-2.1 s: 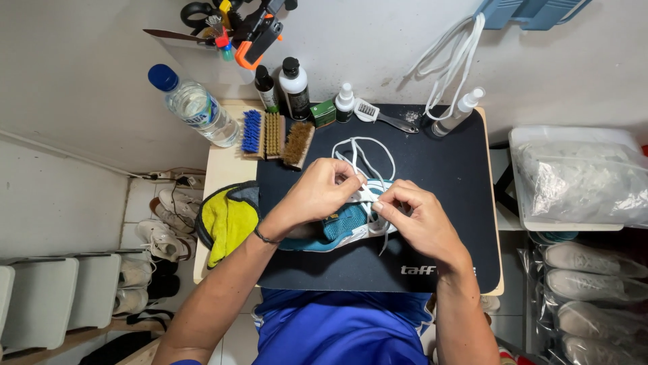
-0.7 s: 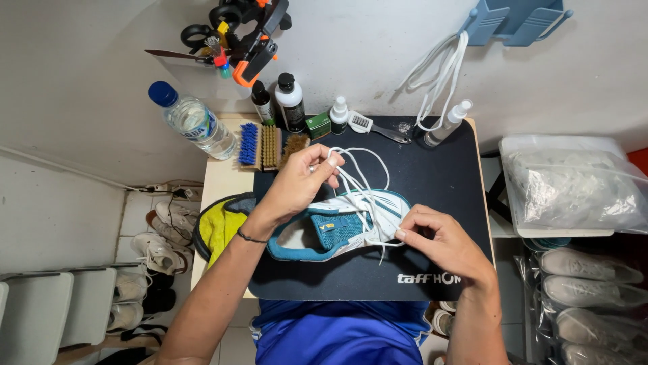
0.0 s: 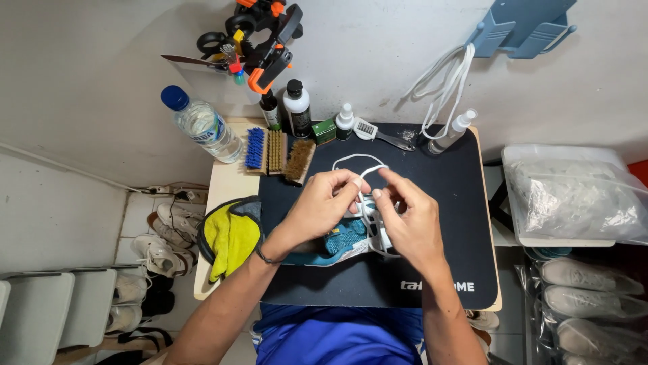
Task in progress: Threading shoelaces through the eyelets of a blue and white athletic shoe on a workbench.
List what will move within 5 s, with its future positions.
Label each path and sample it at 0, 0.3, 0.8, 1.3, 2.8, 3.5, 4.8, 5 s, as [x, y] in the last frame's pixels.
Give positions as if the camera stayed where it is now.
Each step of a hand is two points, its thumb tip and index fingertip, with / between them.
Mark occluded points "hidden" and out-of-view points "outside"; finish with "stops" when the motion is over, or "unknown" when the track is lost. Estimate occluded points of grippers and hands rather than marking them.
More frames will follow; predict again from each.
white shoelace: [367, 191] [365, 188] [364, 189] [371, 196] [379, 203] [363, 201] [356, 199] [358, 195]
left hand: [358, 183]/[368, 196] [363, 194]/[365, 212] [356, 184]/[363, 194] [361, 179]/[370, 180] [370, 197]/[374, 209] [351, 207]/[347, 210] [348, 177]/[347, 181] [354, 205]/[348, 203]
right hand: [378, 194]/[379, 171] [367, 178]/[366, 155] [368, 184]/[365, 184] [383, 216]/[381, 212] [384, 174]/[380, 177] [364, 222]/[362, 221] [353, 197]/[354, 202] [361, 169]/[355, 175]

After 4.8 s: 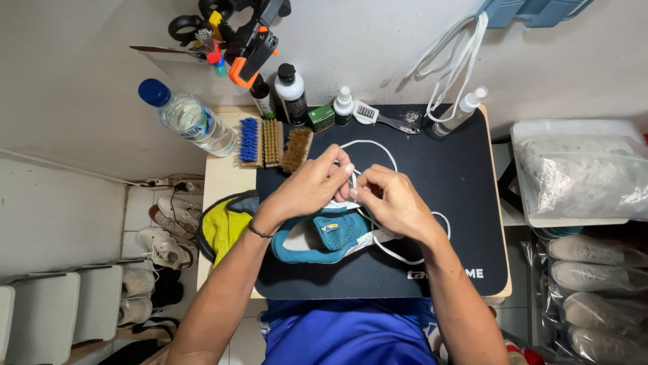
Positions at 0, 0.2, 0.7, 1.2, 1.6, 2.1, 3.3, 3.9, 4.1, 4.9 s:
white shoelace: [359, 193] [361, 188] [362, 192] [365, 188] [359, 179] [360, 181] [364, 186] [366, 188] [365, 187] [360, 181]
left hand: [350, 170]/[349, 173] [357, 199]/[350, 197] [341, 156]/[344, 159] [352, 190]/[348, 194] [355, 175]/[350, 178] [351, 184]/[348, 189] [351, 190]/[349, 193] [352, 186]/[351, 191] [353, 186]/[352, 189] [341, 223]/[314, 210]
right hand: [356, 190]/[357, 195] [363, 160]/[357, 166] [353, 203]/[361, 201] [364, 162]/[366, 163] [357, 191]/[357, 193] [364, 182]/[369, 179] [374, 232]/[381, 234] [386, 215]/[388, 221] [376, 233]/[379, 234] [374, 208]/[369, 202]

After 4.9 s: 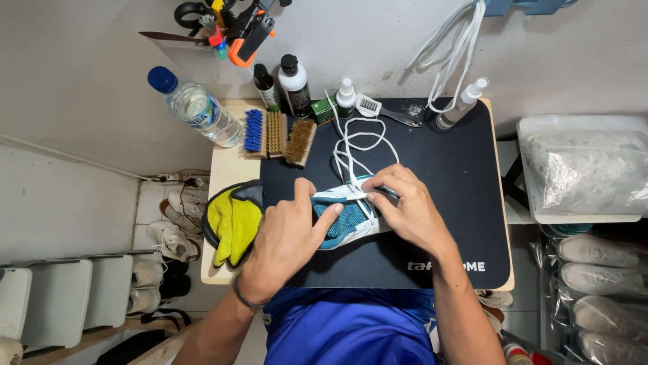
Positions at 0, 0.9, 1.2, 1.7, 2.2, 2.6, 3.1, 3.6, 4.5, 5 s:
blue and white athletic shoe: [343, 212] [340, 223] [341, 225] [342, 224] [347, 226] [347, 217] [348, 210] [351, 204] stops
white shoelace: [356, 167] [354, 167] [354, 168] [365, 175] [370, 177] [371, 173] [369, 173] stops
left hand: [336, 207]/[311, 195] [323, 216]/[322, 193] [349, 223]/[347, 193] [334, 216]/[346, 188] [354, 247]/[342, 183] [345, 227]/[346, 188] [345, 220]/[345, 182] [344, 217]/[344, 178] stops
right hand: [369, 194]/[365, 189] [353, 190]/[351, 194] [349, 195]/[356, 197] [359, 204]/[366, 204] [362, 211]/[369, 212] [364, 205]/[367, 208] [361, 210]/[361, 210] [357, 223]/[361, 222] stops

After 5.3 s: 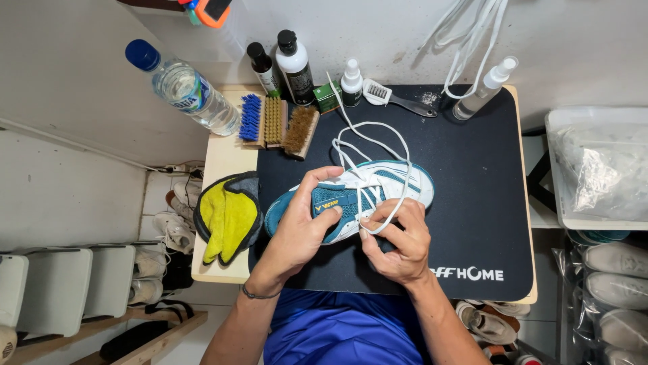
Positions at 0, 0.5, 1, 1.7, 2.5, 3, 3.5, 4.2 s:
white shoelace: [370, 170] [370, 171] [374, 171] [373, 170] [373, 164] [374, 159] [380, 154] [384, 161]
left hand: [336, 212]/[338, 168] [335, 211]/[338, 169] [335, 208]/[337, 167] [324, 196]/[317, 164] [367, 174]/[361, 179] [354, 176]/[347, 182] [348, 175]/[341, 181] [374, 170]/[368, 177]
right hand: [361, 227]/[361, 225] [361, 228]/[361, 226] [385, 216]/[383, 217] [379, 208]/[379, 208] [379, 153]/[384, 155] [400, 134]/[399, 141] [419, 126]/[437, 119] [414, 134]/[439, 130]

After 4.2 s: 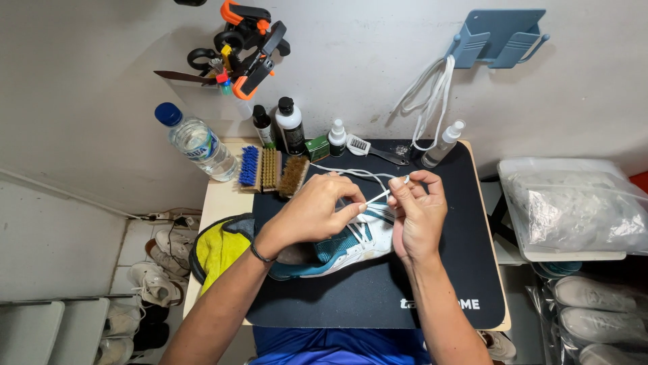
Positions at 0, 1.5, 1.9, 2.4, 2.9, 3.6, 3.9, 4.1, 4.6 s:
white shoelace: [371, 200] [359, 196] [358, 197] [361, 197] [361, 195] [360, 195] [359, 198] [357, 202] [355, 204]
left hand: [363, 206]/[358, 212] [347, 175]/[339, 183] [352, 157]/[355, 159] [361, 174]/[366, 173] [359, 159]/[359, 167] [358, 169]/[361, 175] [357, 168]/[359, 175] [350, 172]/[350, 176] [346, 263]/[346, 251]
right hand: [394, 178]/[413, 175] [364, 203]/[354, 206] [358, 212]/[348, 217] [359, 207]/[351, 214] [361, 206]/[353, 215] [360, 211]/[351, 220] [361, 214]/[352, 220] [358, 223]/[354, 222] [347, 235]/[347, 236]

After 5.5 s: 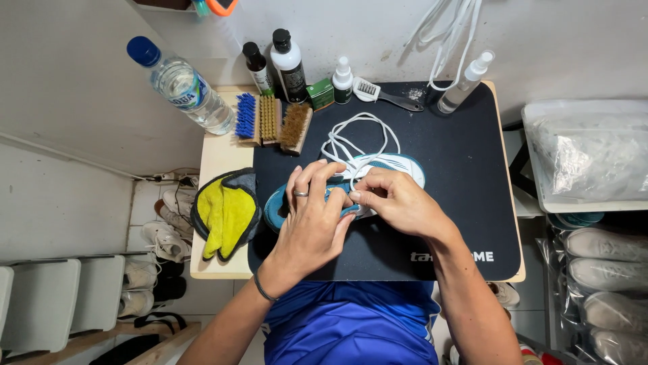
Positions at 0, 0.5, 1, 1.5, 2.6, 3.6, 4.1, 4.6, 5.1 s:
white shoelace: [359, 158] [361, 159] [360, 165] [361, 175] [361, 190] [360, 190] [359, 193] [361, 200] [360, 200]
left hand: [350, 215]/[345, 208] [352, 216]/[347, 206] [350, 219]/[350, 209] [350, 221]/[349, 211] [350, 223]/[350, 210] [342, 230]/[347, 207] stops
right hand: [353, 194]/[353, 202] [361, 196]/[359, 211] [358, 217]/[361, 218] [369, 241]/[378, 246] [360, 237]/[363, 231] [357, 221]/[361, 223] [360, 234]/[365, 231] [357, 238]/[364, 236] [358, 226]/[362, 231]

